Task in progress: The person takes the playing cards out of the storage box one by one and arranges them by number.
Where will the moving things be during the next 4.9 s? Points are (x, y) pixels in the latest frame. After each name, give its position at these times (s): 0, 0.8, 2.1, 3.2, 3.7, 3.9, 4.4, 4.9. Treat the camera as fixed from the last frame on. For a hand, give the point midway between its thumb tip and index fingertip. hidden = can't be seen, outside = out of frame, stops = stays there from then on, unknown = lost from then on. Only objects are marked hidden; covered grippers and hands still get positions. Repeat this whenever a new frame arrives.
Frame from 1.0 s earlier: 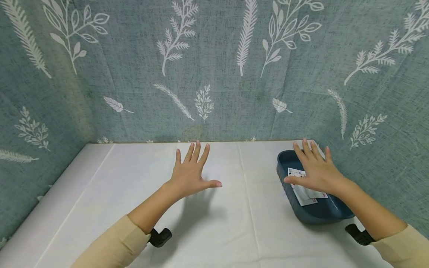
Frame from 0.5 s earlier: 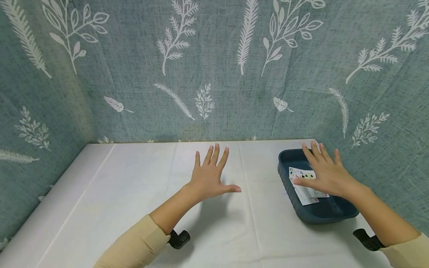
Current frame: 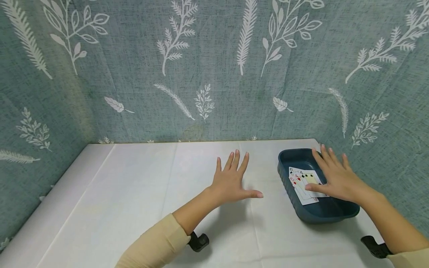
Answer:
dark blue plastic storage box: (316, 187) (316, 187) (316, 186) (308, 186) (301, 185) (298, 186) (287, 185) (277, 186)
four of spades playing card: (313, 182) (313, 182) (313, 183) (305, 183) (300, 182) (296, 182) (287, 181) (277, 182)
right hand: (304, 166) (322, 176) (335, 190) (327, 190) (320, 190) (317, 191) (306, 191) (295, 192)

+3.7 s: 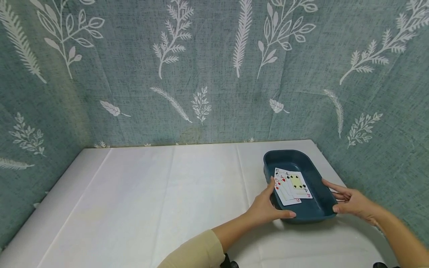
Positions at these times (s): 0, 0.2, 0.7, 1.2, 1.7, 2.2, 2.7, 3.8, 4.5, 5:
dark blue plastic storage box: (299, 186) (295, 186) (285, 186) (275, 187) (267, 188) (257, 188) (245, 190) (226, 193) (224, 195) (222, 196)
four of spades playing card: (298, 183) (294, 183) (285, 183) (276, 183) (269, 184) (260, 184) (250, 185) (233, 188) (230, 190) (229, 190)
left hand: (277, 192) (273, 192) (262, 192) (251, 193) (243, 195) (232, 196) (221, 198) (200, 203) (197, 204) (196, 197)
right hand: (318, 191) (314, 191) (304, 192) (293, 193) (287, 194) (276, 194) (265, 196) (244, 200) (241, 203) (240, 203)

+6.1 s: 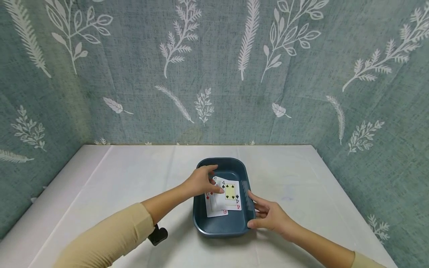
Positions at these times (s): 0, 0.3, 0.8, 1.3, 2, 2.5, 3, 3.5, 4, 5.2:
four of spades playing card: (231, 192) (231, 192) (230, 192) (230, 192) (230, 188) (228, 181) (215, 163) (196, 150) (184, 151) (183, 167)
left hand: (216, 177) (221, 179) (222, 184) (221, 185) (222, 181) (221, 173) (207, 155) (188, 144) (175, 144) (175, 161)

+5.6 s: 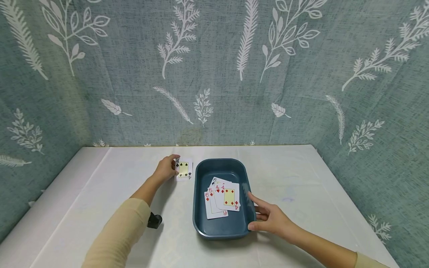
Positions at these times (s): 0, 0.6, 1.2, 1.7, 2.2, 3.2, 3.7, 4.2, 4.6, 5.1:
left hand: (174, 164) (175, 165) (179, 162) (189, 161) (201, 164) (224, 179) (226, 187) (224, 191) stops

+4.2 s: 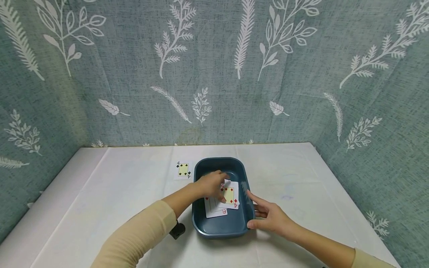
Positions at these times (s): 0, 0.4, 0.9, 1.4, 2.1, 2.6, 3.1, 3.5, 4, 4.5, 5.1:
four of diamonds playing card: (229, 195) (229, 195) (229, 193) (229, 196) (226, 189) (220, 180) (211, 172) (198, 164) (179, 161) (168, 164) (161, 168)
left hand: (223, 189) (222, 191) (222, 190) (222, 188) (219, 180) (213, 170) (202, 162) (188, 154) (171, 152) (159, 156) (153, 159)

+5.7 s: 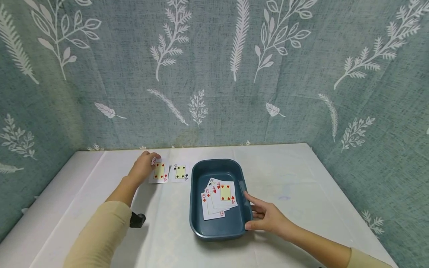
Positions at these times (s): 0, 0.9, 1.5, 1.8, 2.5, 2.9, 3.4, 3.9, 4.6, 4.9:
left hand: (153, 162) (154, 165) (156, 162) (162, 164) (176, 164) (190, 164) (202, 166) (212, 175) (219, 183) (219, 186)

